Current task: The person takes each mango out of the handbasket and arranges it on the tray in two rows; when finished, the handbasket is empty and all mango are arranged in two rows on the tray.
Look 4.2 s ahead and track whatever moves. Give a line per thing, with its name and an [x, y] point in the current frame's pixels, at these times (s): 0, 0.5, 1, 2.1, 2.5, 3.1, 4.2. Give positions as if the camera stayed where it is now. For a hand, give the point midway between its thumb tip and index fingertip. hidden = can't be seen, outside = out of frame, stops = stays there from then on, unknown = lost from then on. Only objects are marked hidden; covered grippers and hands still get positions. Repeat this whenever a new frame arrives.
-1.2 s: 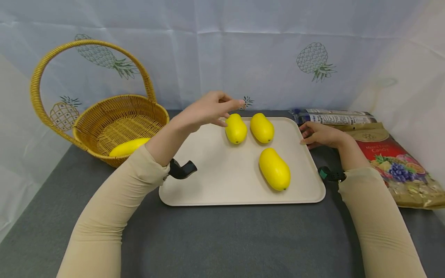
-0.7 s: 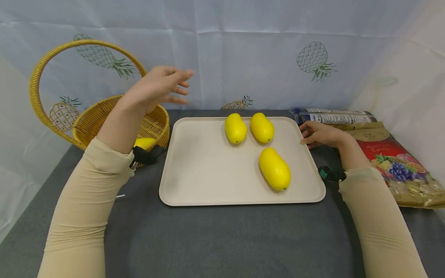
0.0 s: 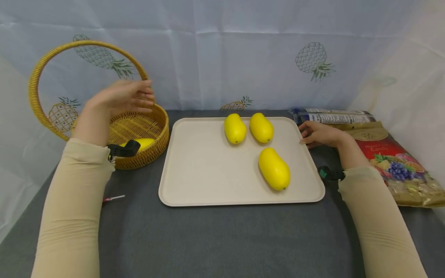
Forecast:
yellow mango: [138, 145] [138, 145] [138, 145] [139, 136] [139, 133] [148, 131] [150, 108]
left hand: [152, 85] [143, 101] [145, 128] [138, 124] [136, 122] [143, 118] [147, 99]

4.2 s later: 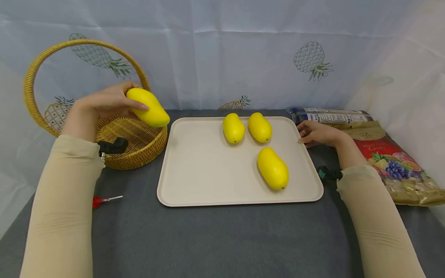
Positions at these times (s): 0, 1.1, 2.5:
yellow mango: [147, 107] [204, 124] [231, 162]
left hand: [145, 99] [201, 120] [230, 160]

